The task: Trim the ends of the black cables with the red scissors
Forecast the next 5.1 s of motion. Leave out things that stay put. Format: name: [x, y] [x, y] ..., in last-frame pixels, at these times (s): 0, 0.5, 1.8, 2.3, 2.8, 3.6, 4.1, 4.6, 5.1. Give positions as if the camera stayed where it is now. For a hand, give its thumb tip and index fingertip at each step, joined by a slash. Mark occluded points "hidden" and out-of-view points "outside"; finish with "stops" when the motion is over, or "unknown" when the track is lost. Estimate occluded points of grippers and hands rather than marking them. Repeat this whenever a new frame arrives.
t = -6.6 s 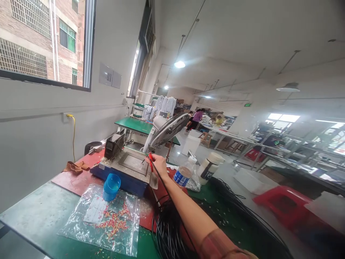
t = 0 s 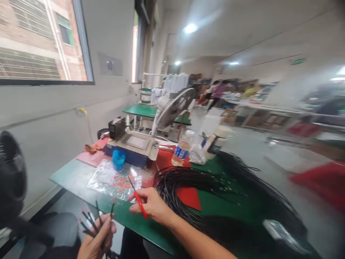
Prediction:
red scissors: [139, 200] [131, 206] [132, 204] [131, 213] [133, 210] [137, 205] stops
small bunch of black cables: [99, 232] [109, 237] [105, 229] [104, 223] [103, 218] [115, 224] [118, 224] [116, 224] [115, 224]
left hand: [111, 217]/[114, 225] [121, 221]/[123, 226] [119, 210]/[120, 213] unknown
right hand: [131, 208]/[130, 203] [121, 215]/[121, 216] [126, 212]/[123, 211] [124, 221]/[139, 216] [126, 214]/[140, 212] [128, 211]/[134, 217] [127, 204]/[131, 220] [129, 209]/[132, 223] [129, 204]/[131, 220]

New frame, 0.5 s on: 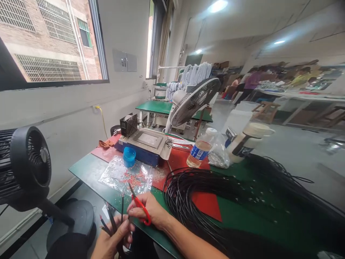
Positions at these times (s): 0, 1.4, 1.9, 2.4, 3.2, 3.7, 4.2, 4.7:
small bunch of black cables: [116, 232] [113, 223] [112, 217] [112, 212] [122, 220] stops
left hand: [128, 219]/[131, 223] [127, 207]/[128, 209] unknown
right hand: [128, 212]/[129, 213] [133, 210]/[131, 209] [132, 218]/[147, 216] [135, 212]/[149, 212] [135, 210]/[141, 216] [135, 202]/[138, 219] [136, 208]/[139, 222] [136, 203]/[138, 219]

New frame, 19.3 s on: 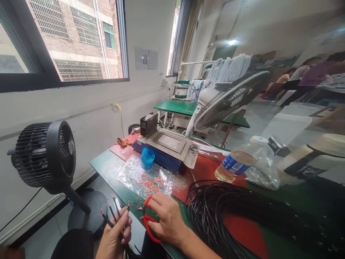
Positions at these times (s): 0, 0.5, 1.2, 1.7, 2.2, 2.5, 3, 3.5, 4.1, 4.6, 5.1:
red scissors: [148, 217] [144, 220] [145, 223] [144, 221] [143, 223] [144, 224] [142, 223] [144, 224] [152, 213] [156, 206] [150, 215]
small bunch of black cables: [116, 225] [114, 230] [112, 234] [111, 232] [112, 234] [112, 235] [110, 233] [112, 236] [126, 231] [128, 223] [123, 211]
left hand: [128, 210]/[130, 208] [127, 214]/[130, 215] [126, 220]/[129, 224] [125, 217]/[128, 222] [125, 218]/[130, 226] [126, 219]/[130, 228] [123, 218]/[127, 231] [126, 221]/[131, 225] [140, 220]/[141, 234] [142, 213]/[143, 214] [135, 199]/[136, 200]
right hand: [145, 215]/[149, 211] [144, 220]/[149, 218] [142, 222]/[149, 221] [142, 218]/[148, 221] [141, 222]/[147, 220] [143, 218]/[149, 222] [138, 223]/[144, 218] [143, 220]/[149, 224] [141, 223]/[141, 220] [146, 207]/[146, 212] [143, 217]/[155, 221]

